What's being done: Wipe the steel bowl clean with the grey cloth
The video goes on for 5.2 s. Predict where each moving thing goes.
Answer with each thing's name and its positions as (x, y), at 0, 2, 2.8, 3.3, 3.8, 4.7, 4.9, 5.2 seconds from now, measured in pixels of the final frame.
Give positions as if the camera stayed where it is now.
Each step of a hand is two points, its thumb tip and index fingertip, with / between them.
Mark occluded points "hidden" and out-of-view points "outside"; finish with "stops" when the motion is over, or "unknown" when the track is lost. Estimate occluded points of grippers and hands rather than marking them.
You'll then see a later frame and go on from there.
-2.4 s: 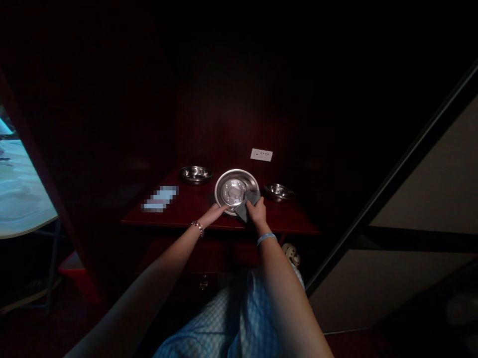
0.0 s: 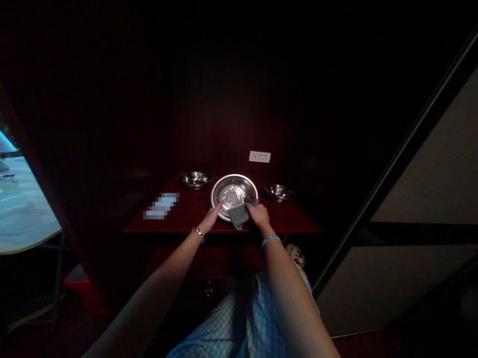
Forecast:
left hand: (223, 199)/(226, 198) (227, 200)/(230, 199) (228, 201)/(231, 200) (228, 203)/(231, 203) (228, 205)/(231, 201) (233, 206)/(235, 204) stops
right hand: (247, 202)/(249, 208) (231, 206)/(227, 207) (234, 204)/(232, 207) (240, 204)/(240, 204) (245, 203)/(249, 207) unknown

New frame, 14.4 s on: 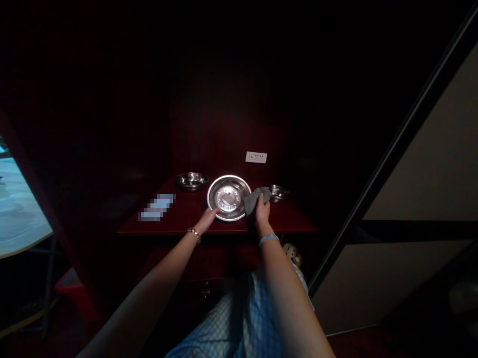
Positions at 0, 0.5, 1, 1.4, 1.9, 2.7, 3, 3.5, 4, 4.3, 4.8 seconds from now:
round steel bowl: (229, 198) (228, 197) (230, 199) (230, 202) (235, 204) stops
grey cloth: (255, 199) (254, 201) (250, 195) (248, 189) (235, 200) (232, 202) (232, 201) (231, 201) (236, 201) (238, 201) (239, 197)
right hand: (262, 195)/(260, 198) (258, 190)/(245, 193) unknown

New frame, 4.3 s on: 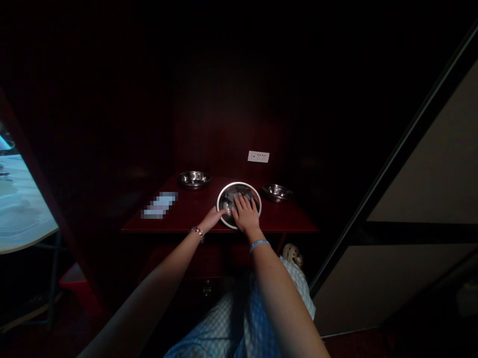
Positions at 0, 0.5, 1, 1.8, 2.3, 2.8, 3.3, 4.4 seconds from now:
round steel bowl: (239, 205) (237, 204) (236, 203) (235, 201) (231, 197) (225, 192) (221, 191) (230, 194)
grey cloth: (240, 200) (241, 197) (239, 205) (227, 209) (225, 206) (225, 205) (227, 204) (240, 205)
left hand: (229, 209)/(232, 204) (226, 199)/(230, 202) (225, 199)/(229, 205) (223, 198)/(226, 199) (218, 196)/(223, 198) (212, 194)/(219, 196) (213, 193)/(221, 197) (220, 197)/(225, 199)
right hand: (233, 208)/(234, 195) (236, 205)/(240, 198) (238, 206)/(240, 211) (227, 212)/(226, 209) (223, 213)/(219, 208) (223, 207)/(225, 213) (227, 204)/(227, 209) (241, 198)/(240, 201)

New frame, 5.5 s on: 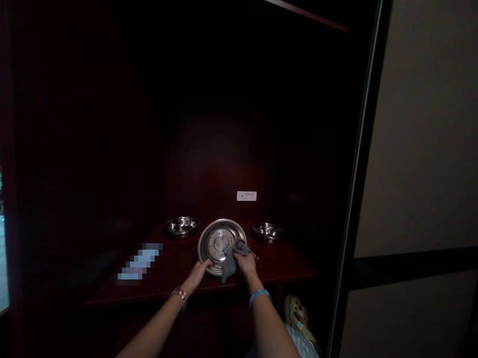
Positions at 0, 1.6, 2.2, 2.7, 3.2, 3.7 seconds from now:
grey cloth: (234, 259) hidden (223, 262) (218, 262) stops
left hand: (210, 259)/(212, 263) (210, 247)/(212, 245) (216, 259)/(216, 250) (214, 255)/(213, 249) stops

